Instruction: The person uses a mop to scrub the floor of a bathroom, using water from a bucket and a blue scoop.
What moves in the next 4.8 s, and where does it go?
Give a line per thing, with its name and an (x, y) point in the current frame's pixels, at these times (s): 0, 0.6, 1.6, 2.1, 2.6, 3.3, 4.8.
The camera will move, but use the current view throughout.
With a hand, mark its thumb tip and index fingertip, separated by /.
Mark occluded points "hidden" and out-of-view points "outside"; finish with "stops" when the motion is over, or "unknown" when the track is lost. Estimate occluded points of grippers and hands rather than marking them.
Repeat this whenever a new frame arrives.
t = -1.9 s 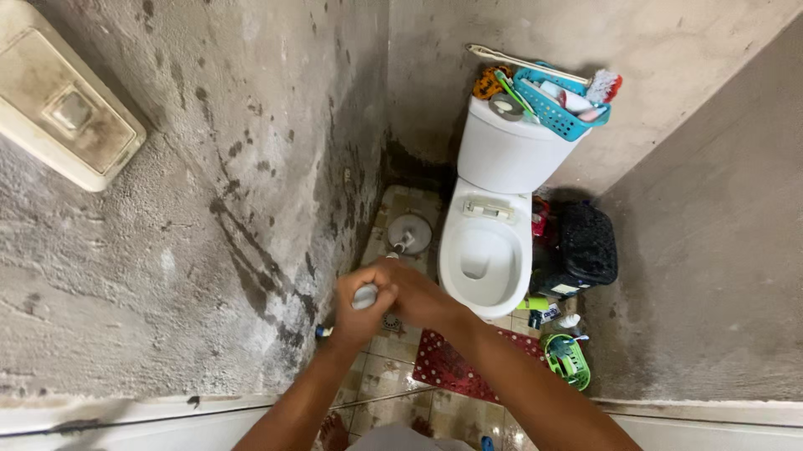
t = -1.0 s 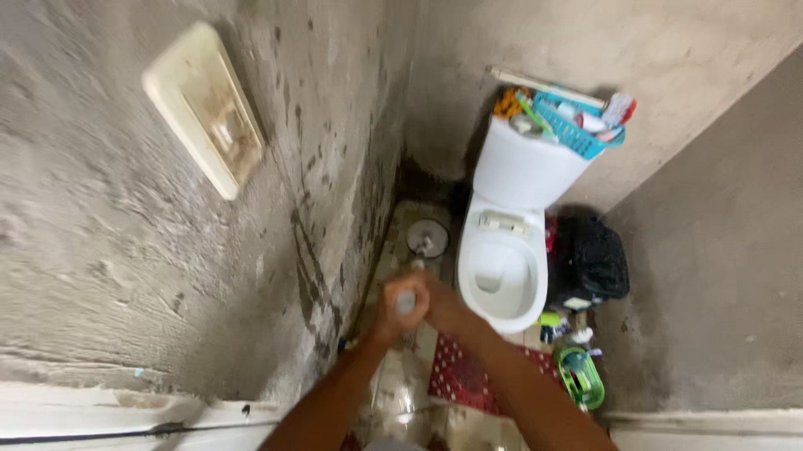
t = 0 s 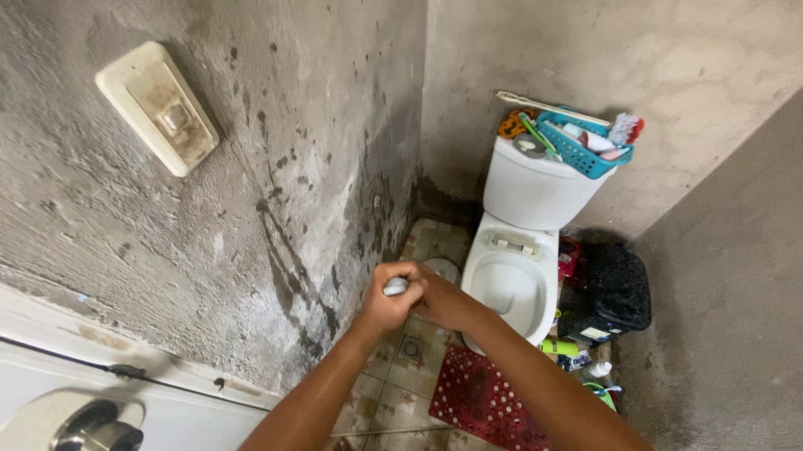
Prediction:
white spin mop with round head: (433, 272) (448, 272) (398, 313) (356, 358) (352, 381) (406, 297) (418, 254)
left hand: (420, 284)/(407, 292) (454, 314)/(437, 320) (384, 357)/(377, 358) (340, 412)/(331, 415) (343, 443)/(333, 445) (398, 356)/(390, 350) (413, 302)/(409, 305)
right hand: (407, 307)/(397, 283) (423, 321)/(419, 312) (366, 353)/(361, 344) (329, 401)/(327, 388) (327, 436)/(327, 421) (385, 352)/(381, 345) (402, 315)/(393, 297)

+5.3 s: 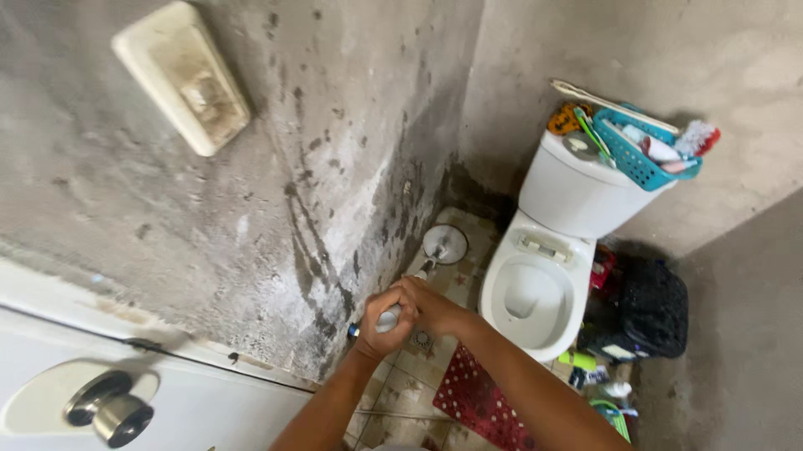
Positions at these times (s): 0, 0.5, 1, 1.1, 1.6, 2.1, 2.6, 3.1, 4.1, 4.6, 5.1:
white spin mop with round head: (427, 268) (427, 267) (424, 263) (425, 261) (423, 271) (421, 271) (383, 327) (293, 434) outside (305, 427) (397, 308)
left hand: (409, 307)/(406, 314) (423, 320)/(416, 319) (422, 308)/(411, 314) (430, 310)/(419, 315) (421, 321)/(410, 329) (413, 320)/(410, 323) (355, 410)/(351, 406) outside outside outside (362, 392)/(363, 391)
right hand: (398, 315)/(395, 296) (407, 319)/(404, 299) (401, 306)/(402, 292) (404, 302)/(403, 294) (404, 318)/(406, 301) (400, 313)/(402, 290) (365, 376)/(363, 349) outside/(296, 434) outside outside (369, 366)/(369, 348)

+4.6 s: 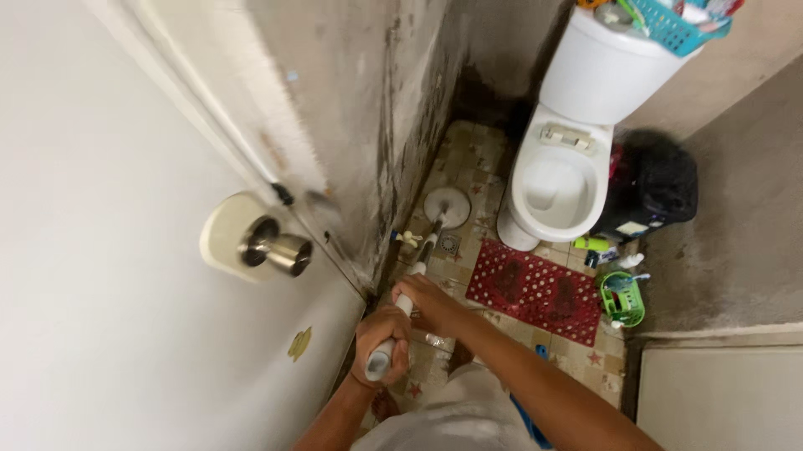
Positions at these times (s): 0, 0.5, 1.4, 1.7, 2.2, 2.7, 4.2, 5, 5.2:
white spin mop with round head: (424, 254) (474, 166) (501, 117) (497, 122) (502, 119) (508, 118) (493, 117) (476, 123) (477, 124)
left hand: (406, 334)/(399, 342) (467, 225)/(468, 223) (494, 155)/(494, 159) (495, 164)/(495, 165) (503, 153)/(503, 153) (522, 150)/(514, 154) (500, 161)/(500, 165) (478, 164)/(476, 156) (458, 157)/(463, 156)
right hand: (401, 325)/(395, 299) (445, 229)/(444, 214) (466, 175)/(468, 166) (468, 178)/(467, 166) (474, 176)/(473, 160) (484, 178)/(479, 157) (474, 170)/(471, 158) (461, 170)/(451, 155) (442, 179)/(442, 165)

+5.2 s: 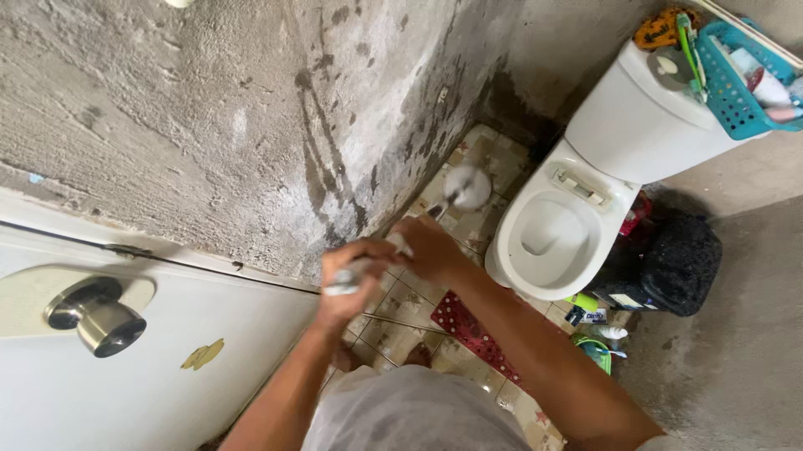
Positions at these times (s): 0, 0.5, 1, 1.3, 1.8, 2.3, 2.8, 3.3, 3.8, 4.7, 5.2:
white spin mop with round head: (437, 212) (459, 224) (432, 257) (390, 311) (291, 383) (300, 390) (341, 394) (333, 415) (290, 414) (298, 326) (318, 303)
left hand: (381, 263)/(389, 262) (405, 287)/(406, 288) (391, 324)/(387, 325) (338, 401)/(327, 403) outside outside outside outside outside (274, 416)/(265, 422) (294, 423)/(286, 420)
right hand: (386, 254)/(396, 233) (424, 270)/(421, 247) (404, 294)/(407, 277) (373, 351)/(367, 327) (284, 407)/(281, 386) (290, 414)/(290, 397) (339, 418)/(335, 395) (322, 420)/(315, 410) (296, 418)/(286, 410) (292, 374)/(301, 365) (310, 359)/(318, 352)

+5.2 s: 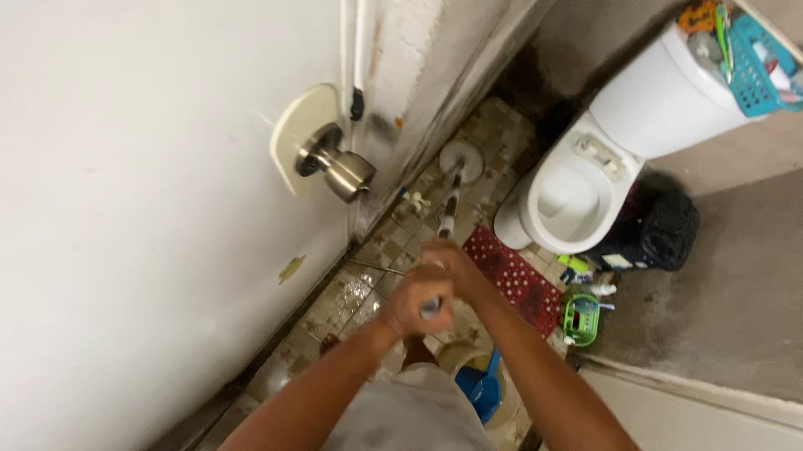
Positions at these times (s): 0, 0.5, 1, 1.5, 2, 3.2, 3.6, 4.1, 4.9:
white spin mop with round head: (448, 215) (506, 175) (528, 152) (544, 144) (541, 151) (429, 256) (460, 239) (522, 210) (552, 182)
left hand: (451, 312)/(441, 310) (505, 249)/(500, 254) (513, 216)/(509, 225) (542, 211)/(535, 217) (536, 204)/(527, 211) (394, 324)/(387, 329) (440, 309)/(431, 313) (507, 295)/(501, 292) (535, 251)/(528, 250)
right hand: (418, 275)/(427, 269) (464, 242)/(476, 228) (470, 221)/(484, 212) (498, 210)/(509, 205) (491, 208)/(501, 201) (387, 296)/(399, 289) (413, 273)/(423, 280) (473, 273)/(487, 262) (502, 242)/(514, 228)

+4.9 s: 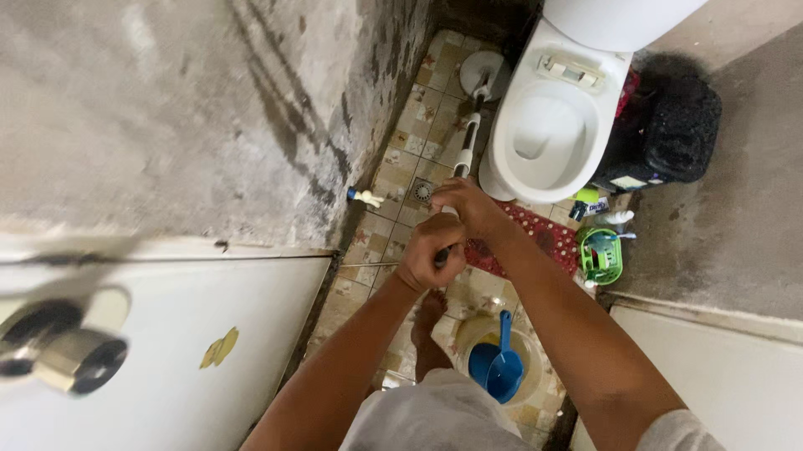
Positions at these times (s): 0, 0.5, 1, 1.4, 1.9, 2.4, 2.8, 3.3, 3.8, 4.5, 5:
white spin mop with round head: (467, 148) (382, 284) (342, 327) (356, 315) (435, 293) (512, 259) (486, 257) (433, 300) (346, 320) (281, 342) (282, 370)
left hand: (458, 248)/(450, 248) (366, 426)/(358, 425) outside/(301, 450) (345, 444)/(340, 443) (421, 426)/(416, 427) (490, 383)/(483, 384) (492, 376)/(491, 385) outside outside outside outside
right hand: (438, 230)/(446, 211) (356, 340)/(378, 323) (325, 360)/(340, 350) (344, 359)/(366, 346) (396, 339)/(417, 327) (448, 332)/(458, 305) (460, 330)/(457, 311) (419, 305)/(406, 288) (373, 313)/(352, 296) (312, 334)/(288, 307) (316, 360)/(298, 345)

